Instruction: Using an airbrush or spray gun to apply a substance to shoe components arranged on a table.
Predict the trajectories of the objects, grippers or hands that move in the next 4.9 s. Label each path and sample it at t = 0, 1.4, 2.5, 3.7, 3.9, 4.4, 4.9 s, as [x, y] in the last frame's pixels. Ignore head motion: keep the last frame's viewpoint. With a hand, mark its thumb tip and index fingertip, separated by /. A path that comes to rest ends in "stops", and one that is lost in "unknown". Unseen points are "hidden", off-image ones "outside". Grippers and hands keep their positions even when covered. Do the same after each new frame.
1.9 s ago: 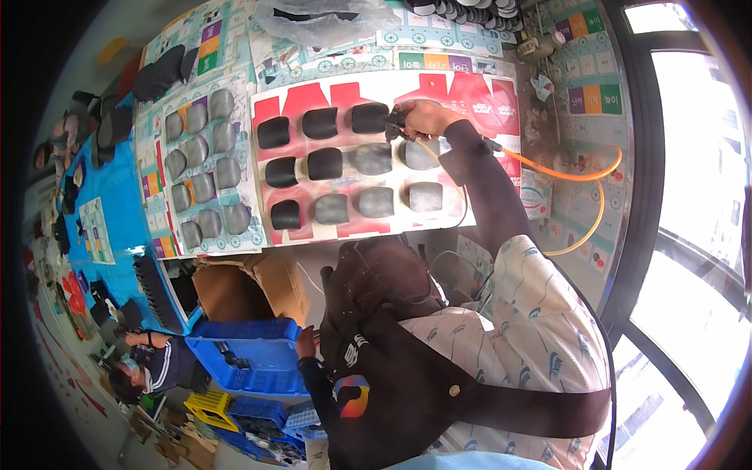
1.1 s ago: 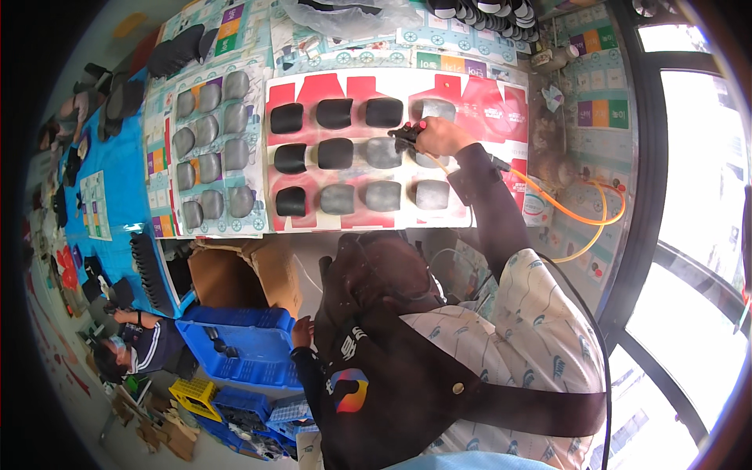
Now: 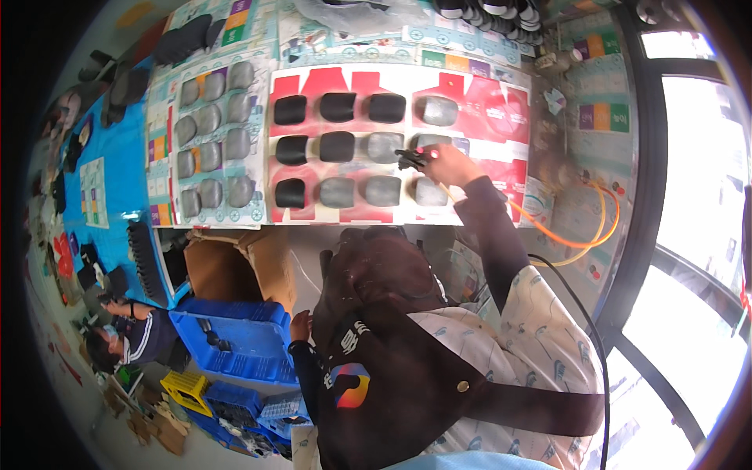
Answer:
black spray gun with orange hose: [412, 159] [418, 418] hidden hidden hidden hidden hidden
left hand: [308, 309]/[310, 305] [265, 359]/[257, 339] [286, 389]/[282, 379] [273, 370]/[271, 361] stops
right hand: [428, 163]/[426, 153] [225, 392]/[197, 381] [221, 414]/[211, 406] [210, 396]/[208, 389] [211, 397]/[209, 390] [162, 408]/[119, 403] [180, 392]/[145, 371]

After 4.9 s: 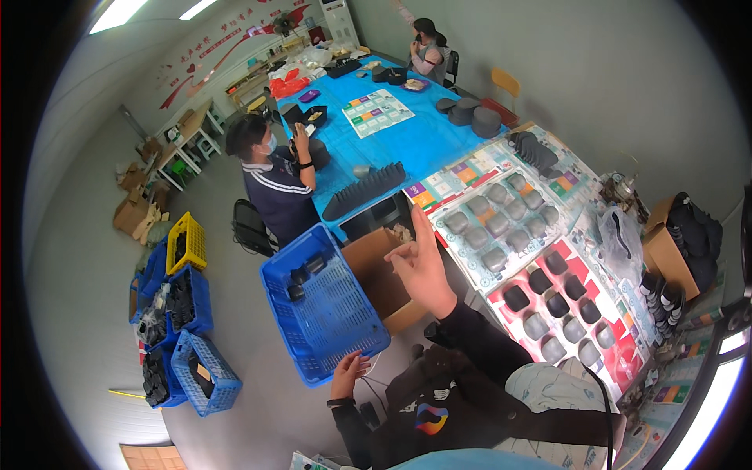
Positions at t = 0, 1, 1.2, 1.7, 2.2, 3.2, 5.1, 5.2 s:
left hand: [356, 355]/[360, 349] [351, 343]/[355, 337] [351, 345]/[355, 340] [351, 355]/[354, 350] [351, 358]/[356, 353] [362, 361]/[365, 355] [355, 371]/[347, 351] [359, 371]/[352, 351]
right hand: [398, 254]/[419, 209] [525, 162]/[394, 168] [503, 164]/[383, 177] [411, 192]/[364, 204] [428, 202]/[447, 147] [289, 322]/[273, 278] [367, 259]/[336, 227] [367, 265]/[335, 235]

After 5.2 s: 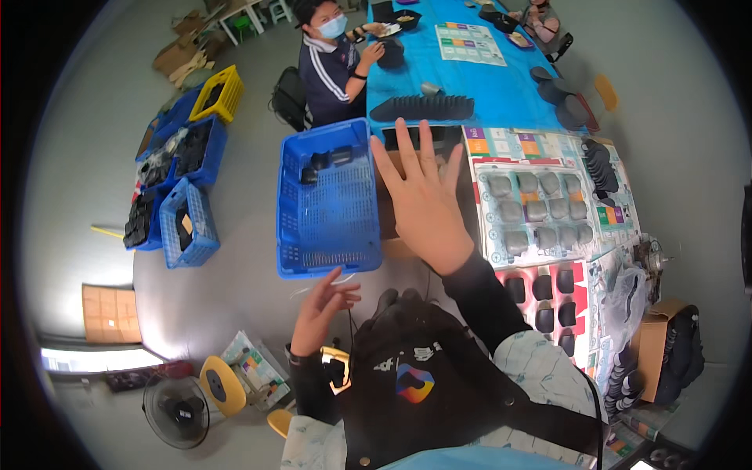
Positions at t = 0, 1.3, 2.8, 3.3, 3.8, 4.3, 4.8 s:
left hand: [339, 291]/[341, 266] [253, 305]/[254, 305] [337, 310]/[325, 302] [321, 283]/[320, 277] [325, 287]/[326, 282] [325, 292]/[326, 286] [314, 283]/[303, 247]
right hand: [405, 185]/[386, 136] [438, 194]/[440, 201] [305, 438]/[328, 422] [385, 314]/[372, 284] [385, 313]/[388, 293] [382, 329]/[390, 308] [373, 322]/[346, 280]

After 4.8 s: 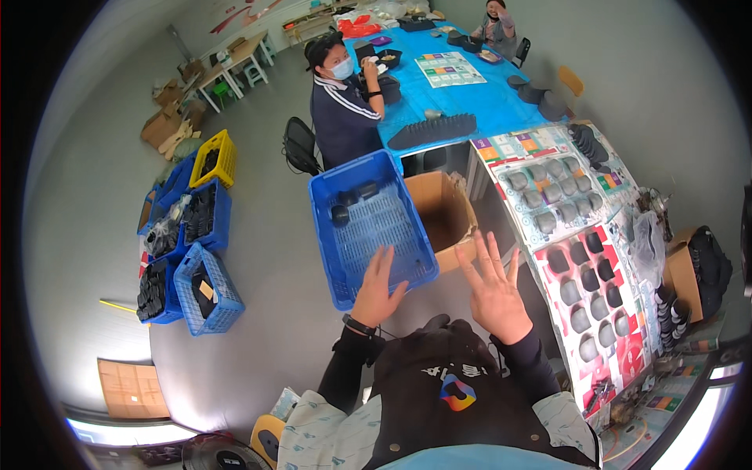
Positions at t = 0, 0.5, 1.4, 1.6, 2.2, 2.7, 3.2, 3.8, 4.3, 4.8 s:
left hand: [405, 282]/[389, 248] [427, 293]/[418, 267] [440, 245]/[496, 233] [430, 233]/[469, 232] [421, 270]/[437, 267] [410, 253]/[439, 246] [419, 306]/[410, 295] [429, 294]/[422, 281] [429, 296]/[422, 284] [419, 308]/[413, 298]
right hand: [485, 286]/[461, 247] [518, 264]/[539, 212] [498, 268]/[509, 313] [503, 388]/[512, 377] [635, 371]/[654, 271] [441, 308]/[415, 283] [502, 275]/[529, 238] [506, 282]/[527, 247] [514, 266]/[520, 236] [498, 271]/[502, 237]

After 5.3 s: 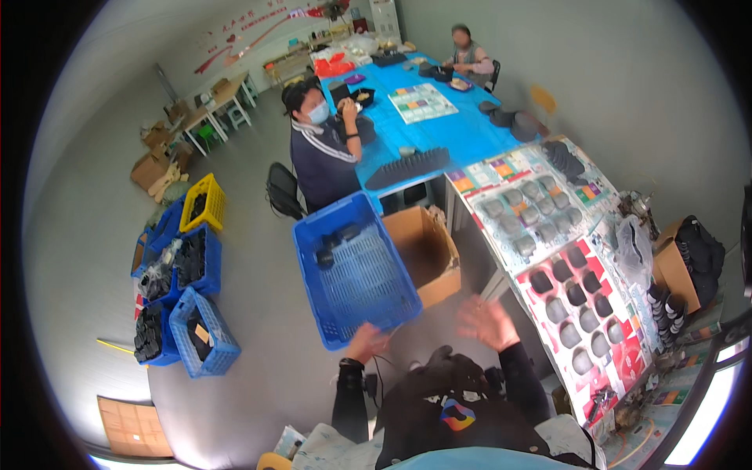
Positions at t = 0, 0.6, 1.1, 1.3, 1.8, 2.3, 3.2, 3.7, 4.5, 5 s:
left hand: [368, 326]/[373, 322] [350, 314]/[364, 308] [389, 350]/[391, 351] [389, 361]/[388, 360] [374, 376]/[376, 381] [357, 320]/[348, 292] [416, 280]/[421, 284] [437, 300]/[440, 303] [420, 323]/[419, 327] [523, 238]/[528, 230]
right hand: [486, 313]/[473, 307] [487, 281]/[483, 246] [470, 325]/[468, 318] [491, 322]/[486, 323] [502, 371]/[503, 374] [551, 370]/[535, 382] [488, 252]/[468, 259] [498, 294]/[488, 297] [528, 419]/[519, 424] [489, 322]/[483, 327]

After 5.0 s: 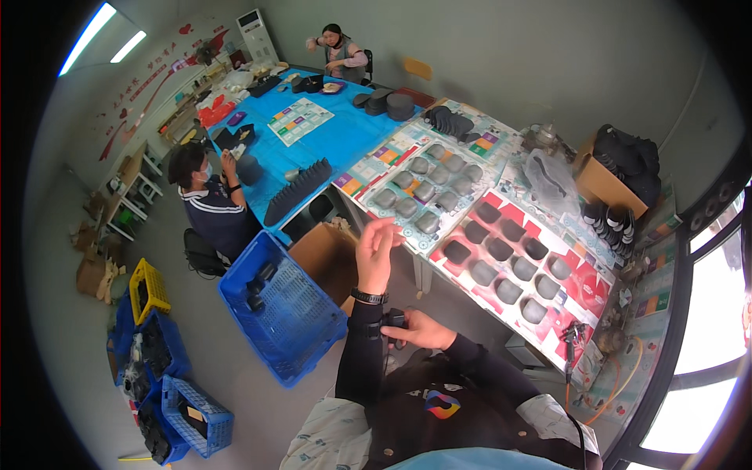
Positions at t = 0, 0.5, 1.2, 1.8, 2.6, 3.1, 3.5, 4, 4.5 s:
black spray gun with orange hose: [573, 335] [573, 335] [573, 335] [573, 335] [570, 334] [571, 334] [577, 328] [545, 310] [537, 303]
left hand: [388, 230]/[392, 221] [395, 230]/[399, 220] [483, 340]/[468, 325] [447, 322]/[451, 306] [425, 317]/[421, 312] [422, 316]/[418, 312] [406, 305]/[404, 301] [364, 299]/[364, 301] [291, 229]/[312, 271]
right hand: [386, 324]/[389, 328] [405, 327]/[407, 312] [477, 242]/[477, 239] [526, 281]/[524, 277] [564, 350]/[576, 340] [567, 341]/[577, 335] [571, 335]/[581, 329] [546, 322]/[553, 310] [542, 311]/[543, 304]

